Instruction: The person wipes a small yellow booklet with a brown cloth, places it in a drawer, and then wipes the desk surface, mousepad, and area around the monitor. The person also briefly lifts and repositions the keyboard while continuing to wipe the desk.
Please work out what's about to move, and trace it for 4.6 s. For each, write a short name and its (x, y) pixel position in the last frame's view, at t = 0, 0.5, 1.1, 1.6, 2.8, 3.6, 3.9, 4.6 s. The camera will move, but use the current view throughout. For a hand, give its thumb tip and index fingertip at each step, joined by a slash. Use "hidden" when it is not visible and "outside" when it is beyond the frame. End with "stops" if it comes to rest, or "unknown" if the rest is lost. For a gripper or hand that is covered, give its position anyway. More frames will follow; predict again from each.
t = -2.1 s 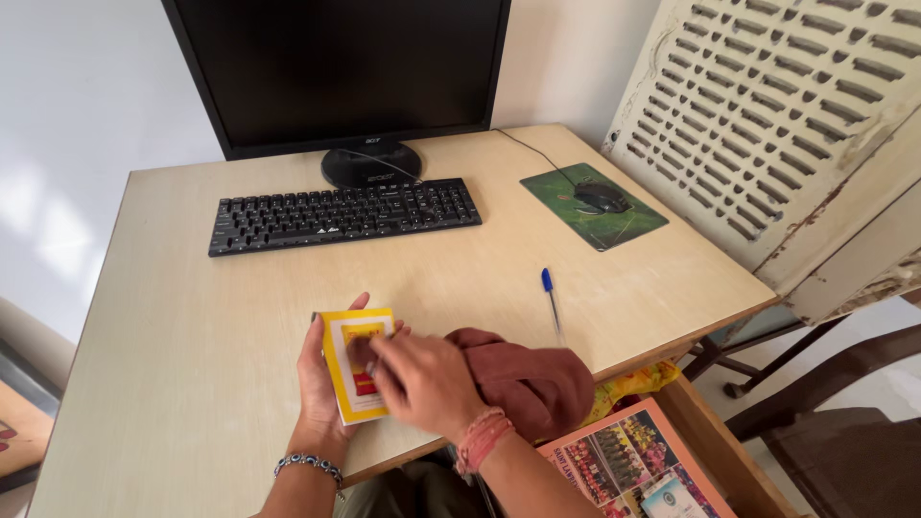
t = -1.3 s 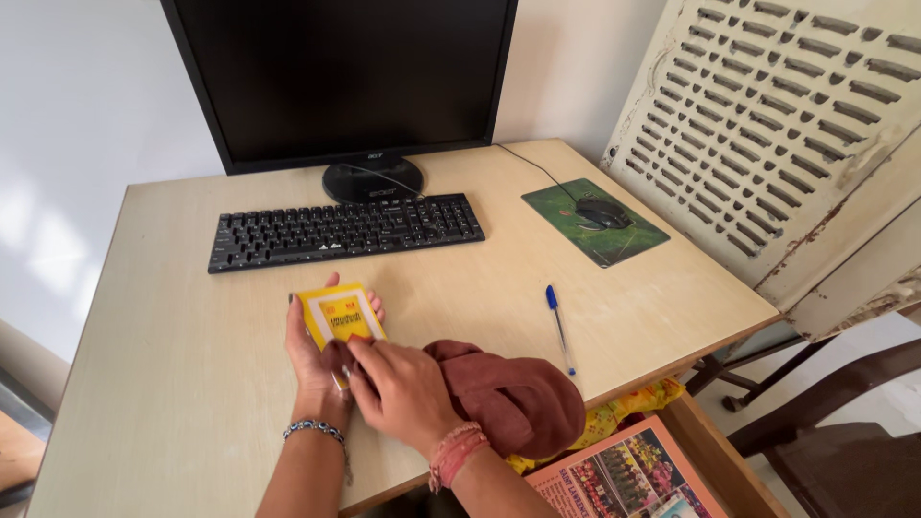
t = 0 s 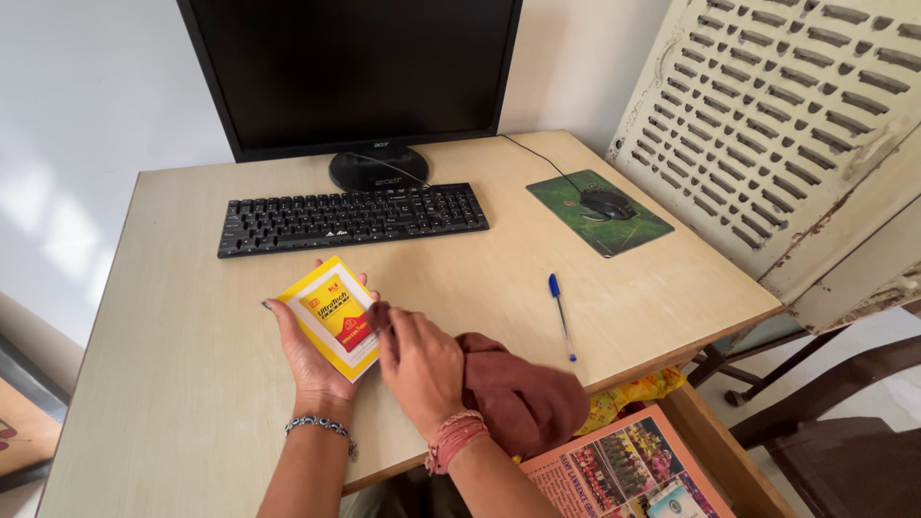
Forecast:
small yellow booklet: (335, 318) (339, 319) (351, 323) (357, 326) (377, 332) (368, 335) (355, 320) (346, 329)
left hand: (260, 297)/(323, 259) (262, 294)/(330, 256) (280, 291)/(344, 257) (290, 292)/(356, 264) (326, 289)/(392, 274) (313, 291)/(378, 272) (290, 298)/(352, 269) (275, 306)/(334, 272)
right hand: (383, 331)/(394, 310) (384, 332)/(392, 312) (392, 326)/(401, 307) (402, 320)/(412, 304) (380, 335)/(387, 312) (396, 323)/(407, 301) (362, 375)/(364, 345) (399, 333)/(409, 316)

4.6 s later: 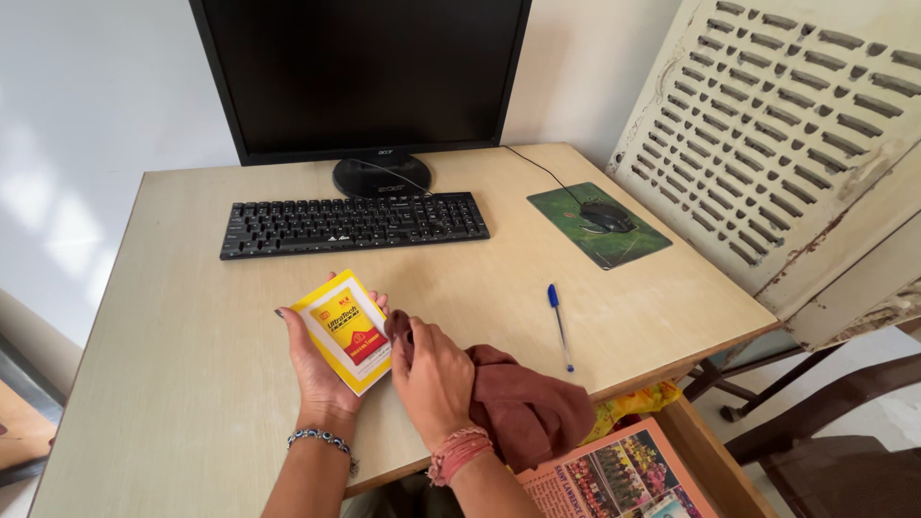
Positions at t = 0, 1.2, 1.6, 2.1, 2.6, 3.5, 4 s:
small yellow booklet: (347, 331) (353, 334) (406, 382) (404, 379) (387, 368) (399, 342) (366, 352)
brown cloth: (525, 406) (517, 408) (535, 412) (488, 500) (432, 481) outside (426, 513)
left hand: (276, 307)/(336, 274) (285, 303)/(345, 274) (360, 326)/(412, 323) (360, 326)/(408, 304) (355, 314)/(407, 310) (348, 303)/(399, 274) (308, 292)/(361, 260)
right hand: (400, 337)/(410, 320) (376, 368)/(380, 346) (424, 318)/(434, 295) (428, 326)/(439, 305) (412, 306)/(426, 287) (398, 385)/(406, 359) (411, 411)/(416, 386)

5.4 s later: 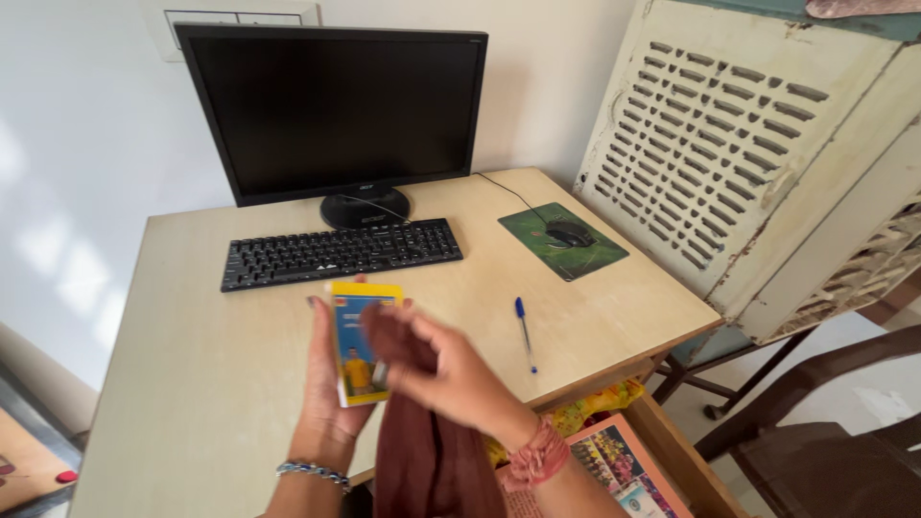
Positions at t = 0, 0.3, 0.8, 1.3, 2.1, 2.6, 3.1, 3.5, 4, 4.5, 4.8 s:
small yellow booklet: (360, 345) (389, 305) (369, 316) (398, 327) (408, 329) (397, 325) (385, 325) (388, 325) (378, 296) (371, 302) (372, 309)
brown cloth: (429, 439) (399, 459) (394, 442) (420, 437) (439, 429) (429, 440) (421, 444) (422, 452) (406, 470) stops
left hand: (310, 304)/(363, 284) (342, 288)/(383, 274) (359, 280)/(397, 273) (386, 291)/(416, 265) (380, 291)/(403, 264) (366, 282)/(395, 254) (354, 286)/(383, 258) (356, 287)/(382, 258) (350, 280)/(371, 249) (341, 284)/(361, 254) (342, 283)/(362, 252)
right hand: (388, 372)/(380, 308) (374, 346)/(369, 294) (377, 304)/(386, 266) (420, 284)/(428, 260) (443, 282)/(450, 255) (429, 296)/(436, 272) (413, 311)/(419, 285) (417, 324)/(422, 298) (382, 326)/(386, 302) (381, 341)/(385, 316) (388, 350)/(389, 323)

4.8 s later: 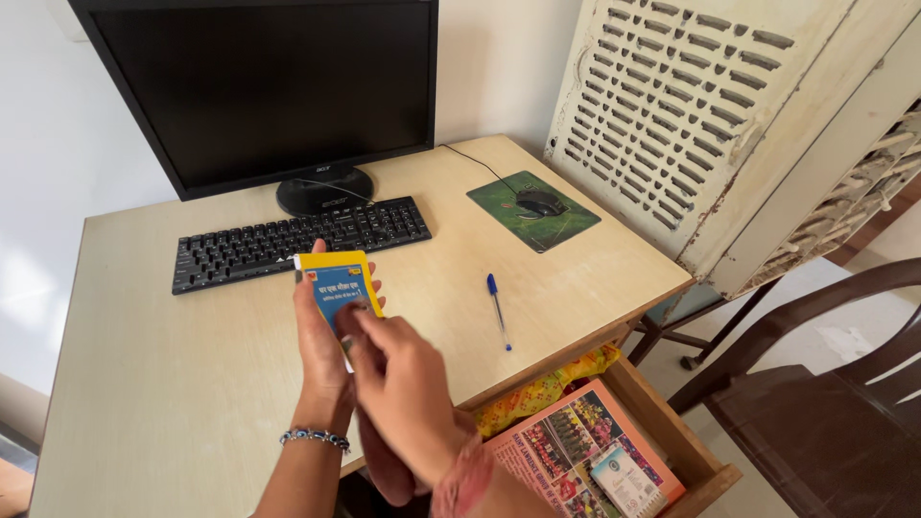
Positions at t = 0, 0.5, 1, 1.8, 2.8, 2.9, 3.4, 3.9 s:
brown cloth: (389, 458) (383, 470) (389, 471) (376, 479) (362, 455) (356, 457) (378, 460) (399, 455)
left hand: (301, 275)/(321, 238) (298, 276)/(316, 237) (296, 276)/(316, 234) (289, 275)/(312, 232) (275, 270)/(297, 226) (274, 269)/(299, 226) (277, 277)/(301, 230) (288, 278)/(310, 235)
right hand: (358, 342)/(356, 313) (370, 354)/(370, 322) (376, 345)/(379, 314) (377, 355)/(382, 324) (361, 370)/(370, 337) (355, 381)/(364, 341) (384, 354)/(392, 323) (416, 354)/(424, 328)

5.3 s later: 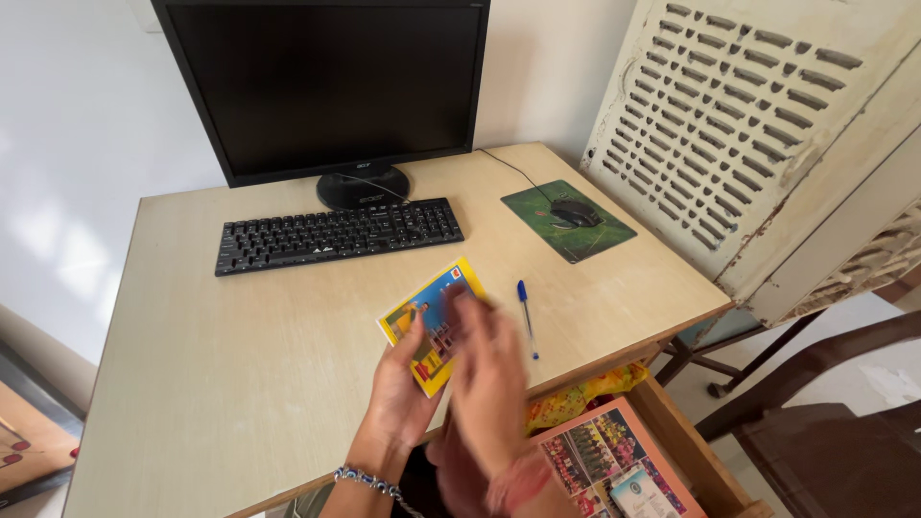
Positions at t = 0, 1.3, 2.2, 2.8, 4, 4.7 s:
small yellow booklet: (430, 327) (428, 313) (419, 322) (444, 343) (449, 361) (452, 344)
brown cloth: (458, 458) (452, 464) (457, 460) (481, 442) (471, 449) (451, 472)
left hand: (416, 317)/(440, 301) (402, 313)/(420, 297) (398, 324)/(411, 309) (439, 349)/(441, 329) (450, 371)/(453, 352) (440, 363)/(443, 335)
right hand: (463, 341)/(467, 292) (462, 340)/(473, 307) (473, 332)/(471, 297) (496, 319)/(503, 281) (500, 311)/(498, 272) (455, 361)/(460, 320)

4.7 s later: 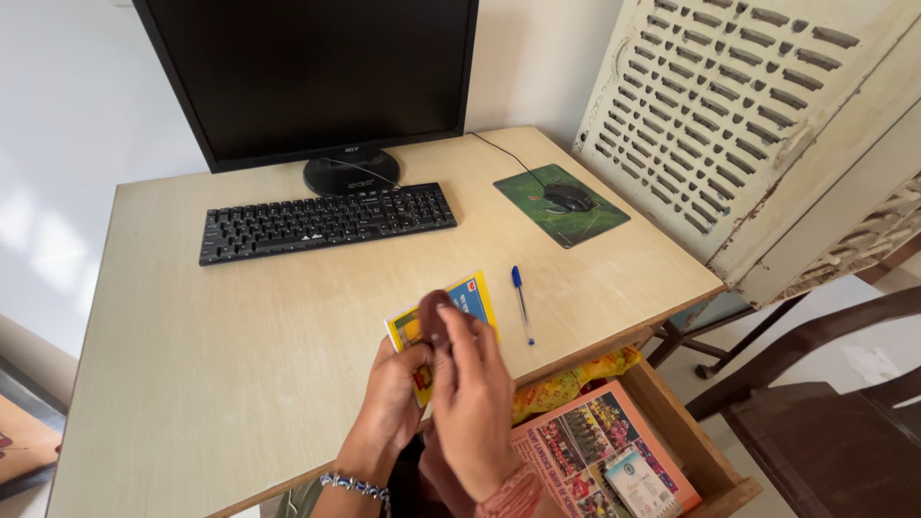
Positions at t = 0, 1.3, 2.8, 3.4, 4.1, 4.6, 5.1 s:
small yellow booklet: (443, 331) (349, 323) (308, 333) (385, 342) (568, 440) (579, 498) (589, 513)
brown cloth: (439, 460) (431, 410) (385, 355) (399, 335) stops
left hand: (431, 351)/(435, 322) (321, 321)/(333, 306) (274, 334)/(285, 314) (356, 333)/(368, 318) (561, 407)/(571, 421) (561, 483)/(545, 448) outside/(547, 489)
right hand: (445, 348)/(449, 307) (440, 314)/(429, 291) (364, 334)/(373, 284) (456, 306)/(444, 294) (609, 440)/(611, 401) (619, 508)/(617, 473) (625, 497)/(622, 482)

